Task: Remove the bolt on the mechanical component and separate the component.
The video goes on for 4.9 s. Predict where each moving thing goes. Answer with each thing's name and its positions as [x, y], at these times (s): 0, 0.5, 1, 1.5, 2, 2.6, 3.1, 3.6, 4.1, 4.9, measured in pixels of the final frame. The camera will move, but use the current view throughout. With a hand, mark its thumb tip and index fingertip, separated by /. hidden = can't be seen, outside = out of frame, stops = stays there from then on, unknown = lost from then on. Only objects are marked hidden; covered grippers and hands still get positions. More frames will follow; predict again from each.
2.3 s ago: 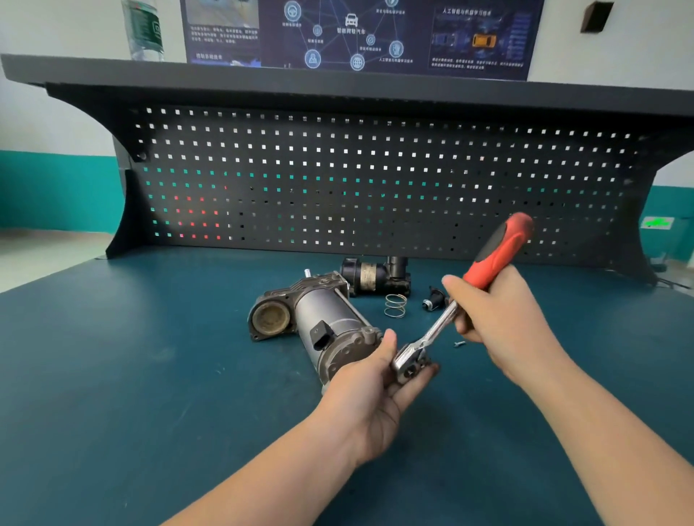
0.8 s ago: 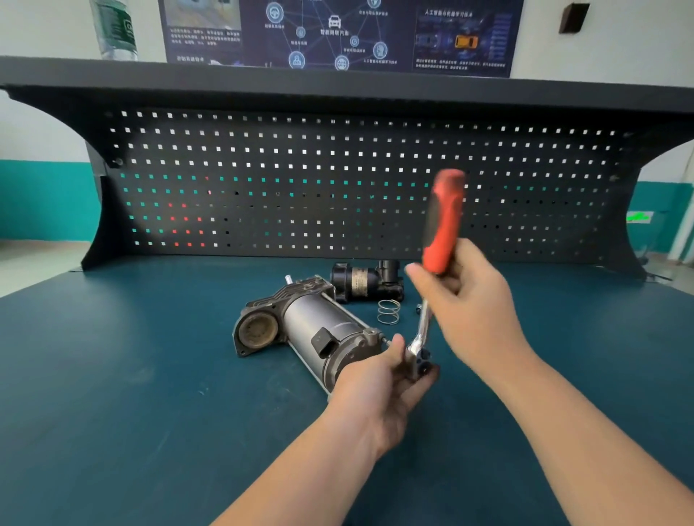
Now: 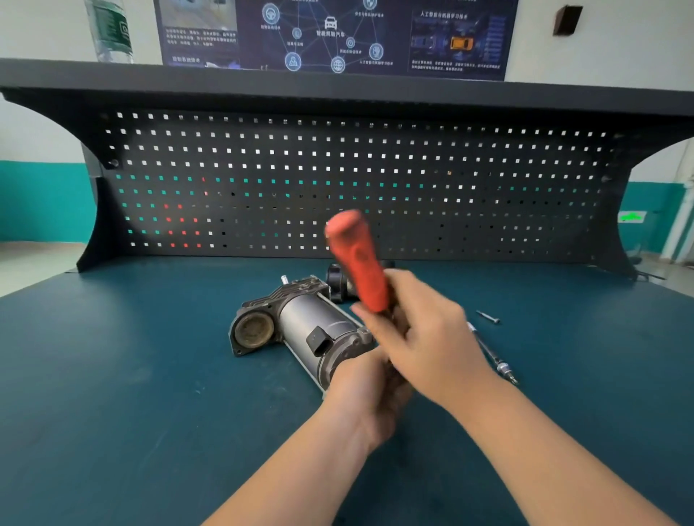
red-handled ratchet wrench: [378, 307] [457, 293] [452, 336] [441, 282] [392, 298] [420, 281] [450, 323] [453, 319] [387, 301] [447, 285]
left hand: [407, 348]/[419, 337] [404, 338]/[414, 350] [405, 340]/[415, 351] [404, 346]/[411, 348] [410, 358]/[418, 354] [415, 344]/[419, 349] [408, 342]/[414, 350] stops
right hand: [358, 305]/[369, 289] [441, 279]/[445, 292] [446, 314]/[442, 328] [418, 276]/[429, 304] [377, 300]/[389, 316] [399, 282]/[411, 301] [442, 305]/[439, 322] [445, 304]/[444, 318] [375, 301]/[396, 324] [426, 277]/[432, 303]

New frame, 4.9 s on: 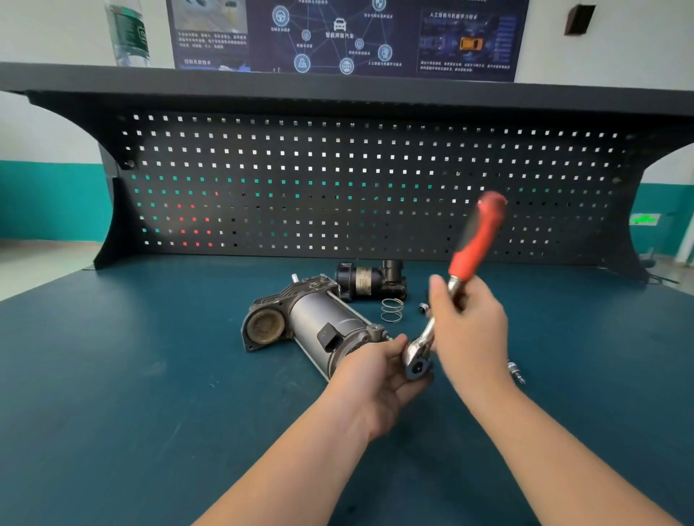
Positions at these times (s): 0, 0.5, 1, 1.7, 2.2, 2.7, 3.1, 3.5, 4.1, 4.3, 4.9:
red-handled ratchet wrench: [455, 284] [405, 290] [461, 291] [459, 283] [459, 327] [396, 297] [464, 306] [438, 283] [395, 289] [400, 288] [445, 275]
right hand: [435, 276]/[441, 301] [391, 294]/[406, 313] [447, 280]/[444, 305] [441, 274]/[439, 295] [456, 310]/[451, 321] [384, 304]/[393, 317] [451, 292]/[446, 307] [417, 285]/[421, 304] [385, 292]/[395, 307] [388, 294]/[399, 311] [427, 273]/[431, 300]

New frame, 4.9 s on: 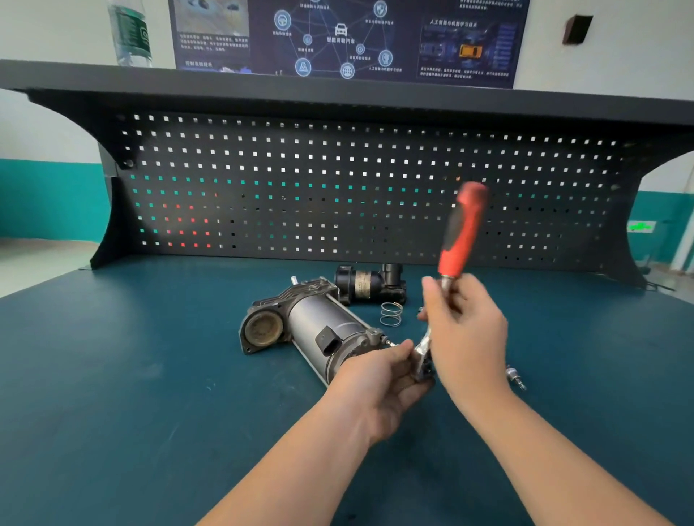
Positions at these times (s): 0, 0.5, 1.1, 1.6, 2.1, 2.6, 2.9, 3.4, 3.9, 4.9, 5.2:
red-handled ratchet wrench: [447, 280] [457, 338] [391, 306] [464, 316] [392, 306] [466, 307] [401, 297] [462, 345] [432, 278] [372, 310] [460, 290]
left hand: [419, 349]/[426, 353] [417, 350]/[426, 355] [413, 349]/[430, 340] [417, 350]/[427, 355] [417, 357]/[433, 355] [422, 349]/[427, 360] [420, 354]/[430, 358] [421, 348]/[424, 359] [415, 349]/[425, 350] [411, 338]/[431, 336] [417, 355]/[428, 361]
right hand: [428, 277]/[433, 304] [453, 324]/[451, 334] [382, 313]/[391, 323] [452, 303]/[449, 314] [386, 318]/[384, 316] [449, 299]/[447, 310] [388, 313]/[399, 315] [455, 330]/[452, 338] [410, 275]/[419, 296] [366, 319]/[379, 320] [442, 279]/[436, 303]

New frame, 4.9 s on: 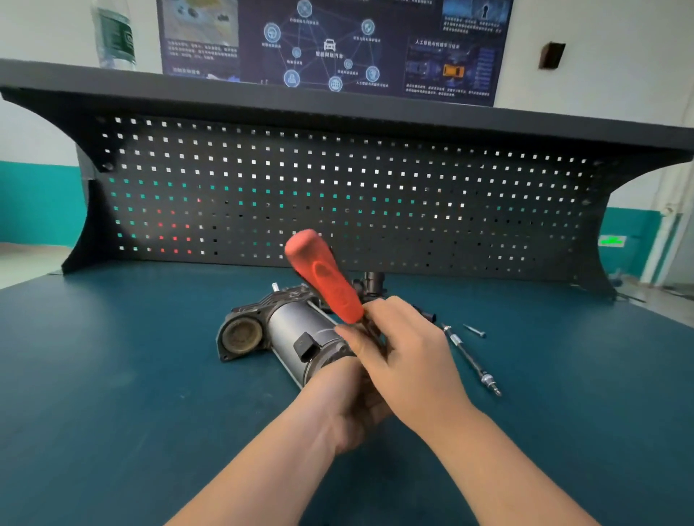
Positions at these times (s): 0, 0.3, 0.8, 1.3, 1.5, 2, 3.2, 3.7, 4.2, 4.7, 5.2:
red-handled ratchet wrench: [349, 314] [436, 296] [399, 290] [446, 309] [445, 339] [413, 291] [439, 344] [382, 289] [444, 312] [445, 318] [403, 292]
left hand: [389, 344]/[408, 342] [395, 360]/[405, 367] [397, 360]/[405, 364] [397, 363]/[402, 368] [396, 359]/[401, 369] [394, 358]/[405, 363] [397, 357]/[401, 367] [391, 368]/[406, 368] [397, 354]/[403, 365] [395, 354]/[400, 361] [398, 360]/[408, 366]
right hand: [342, 323]/[356, 325] [419, 285]/[413, 309] [382, 298]/[396, 318] [433, 302]/[427, 317] [434, 329]/[430, 332] [391, 291]/[401, 313] [430, 332]/[425, 338] [368, 300]/[386, 318] [432, 300]/[424, 315] [434, 307]/[427, 319] [385, 299]/[399, 318]

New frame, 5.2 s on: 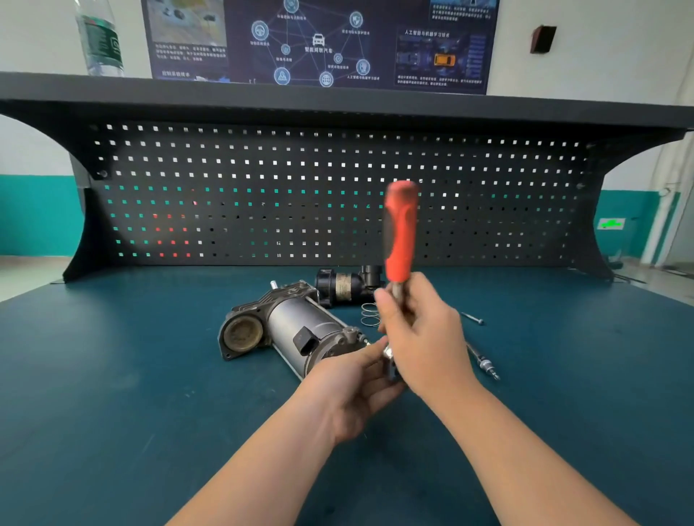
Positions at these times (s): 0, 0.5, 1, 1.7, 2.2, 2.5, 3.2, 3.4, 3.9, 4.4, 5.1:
red-handled ratchet wrench: [397, 282] [439, 329] [375, 295] [406, 284] [440, 335] [398, 285] [435, 293] [395, 284] [440, 309] [397, 285] [436, 302]
right hand: [379, 290]/[394, 307] [428, 320]/[424, 324] [359, 305]/[373, 317] [385, 290]/[396, 309] [429, 324]/[424, 329] [379, 291]/[390, 311] [420, 287]/[415, 304] [377, 295]/[392, 315] [426, 303]/[423, 320] [375, 289]/[402, 323] [423, 293]/[416, 316]

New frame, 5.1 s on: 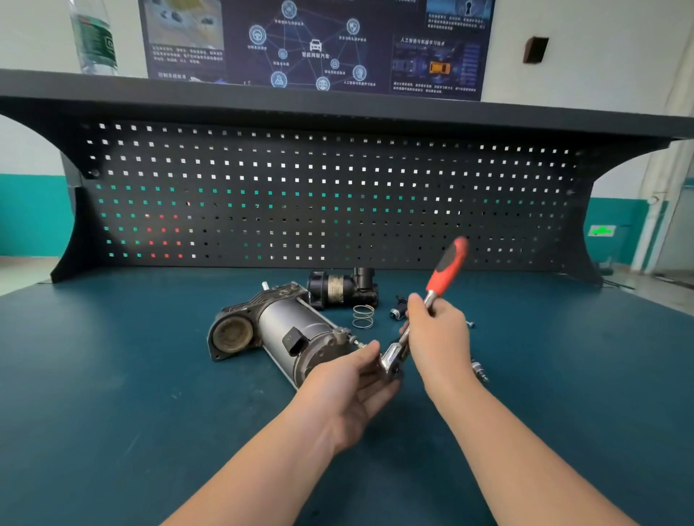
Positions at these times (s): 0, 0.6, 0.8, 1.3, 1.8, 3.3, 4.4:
red-handled ratchet wrench: [426, 304] [424, 294] [424, 336] [377, 284] [425, 341] [379, 286] [421, 291]
right hand: [413, 294]/[407, 317] [405, 290]/[401, 315] [409, 334]/[407, 340] [352, 301]/[377, 310] [414, 329]/[412, 329] [361, 296]/[379, 315] [402, 286]/[401, 303]

